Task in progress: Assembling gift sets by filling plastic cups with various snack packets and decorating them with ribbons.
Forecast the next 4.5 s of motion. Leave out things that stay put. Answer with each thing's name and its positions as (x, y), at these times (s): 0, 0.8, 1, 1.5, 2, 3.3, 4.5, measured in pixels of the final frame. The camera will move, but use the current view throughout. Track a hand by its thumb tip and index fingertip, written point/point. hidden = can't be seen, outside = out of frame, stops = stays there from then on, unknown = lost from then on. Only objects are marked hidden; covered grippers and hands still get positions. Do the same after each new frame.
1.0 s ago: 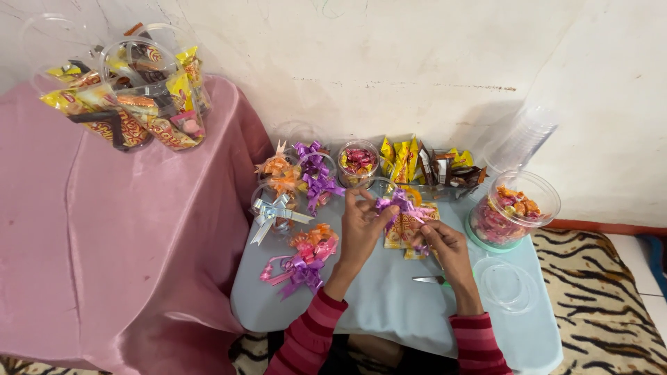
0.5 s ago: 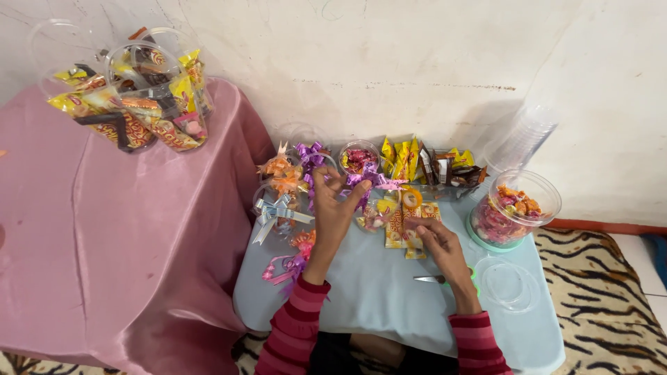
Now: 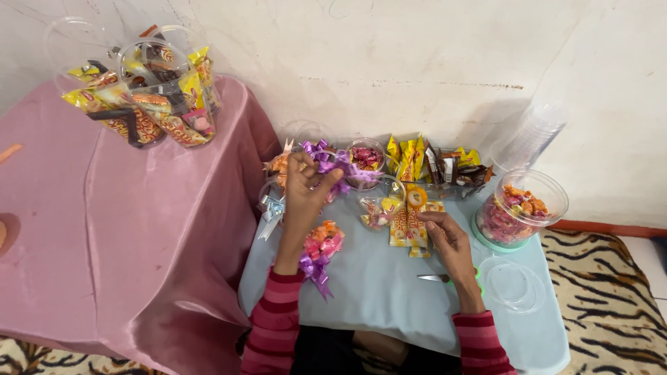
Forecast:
light purple ribbon bow: (342, 169) (340, 177) (333, 179) (329, 184) (320, 198) (293, 225) (323, 187)
pink ribbon bow: (323, 246) (323, 246) (323, 246) (323, 246) (323, 246) (332, 229) (335, 227)
dark purple ribbon bow: (314, 270) (314, 270) (314, 270) (314, 270) (314, 270) (324, 254) (301, 254)
left hand: (339, 174)/(312, 166) (335, 178)/(317, 161) (325, 179)/(308, 163) (318, 182)/(303, 166) (322, 209)/(312, 191) (293, 236)/(289, 216) (324, 236)/(318, 227)
right hand: (428, 226)/(418, 219) (326, 239)/(322, 226) (337, 228)/(334, 219) (344, 228)/(343, 219) (338, 235)/(335, 223) (346, 226)/(341, 224) (352, 228)/(349, 224)

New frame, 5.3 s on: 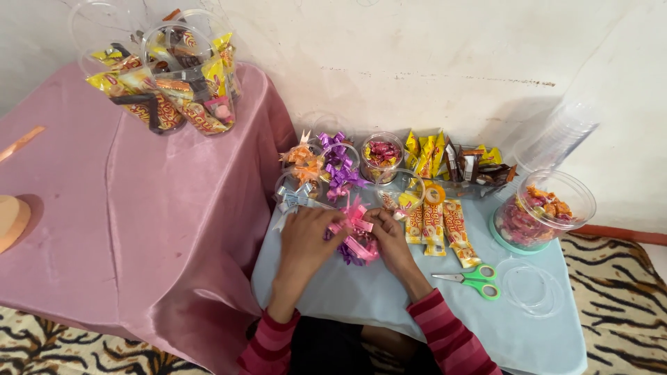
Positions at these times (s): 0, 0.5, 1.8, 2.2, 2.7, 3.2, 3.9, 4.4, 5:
pink ribbon bow: (352, 219) (341, 212) (336, 202) (334, 197) (325, 188) (316, 185) (337, 194) (359, 190) (420, 172)
pink ribbon bow: (361, 248) (355, 241) (340, 238) (340, 238) (335, 242) (330, 242) (330, 242) (330, 242) (344, 246)
left hand: (349, 233)/(344, 221) (337, 219)/(334, 207) (329, 215)/(329, 202) (329, 215)/(326, 201) (313, 206)/(315, 195) (308, 200)/(310, 190) (338, 222)/(339, 199) (329, 228)/(337, 216) (316, 250)/(323, 238)
right hand: (368, 221)/(365, 218) (357, 226)/(353, 228) (339, 222)/(338, 206) (343, 218)/(343, 211) (346, 227)/(342, 220) (375, 220)/(364, 202) (349, 211)/(342, 192) (367, 199)/(367, 187) (421, 185)/(424, 168)

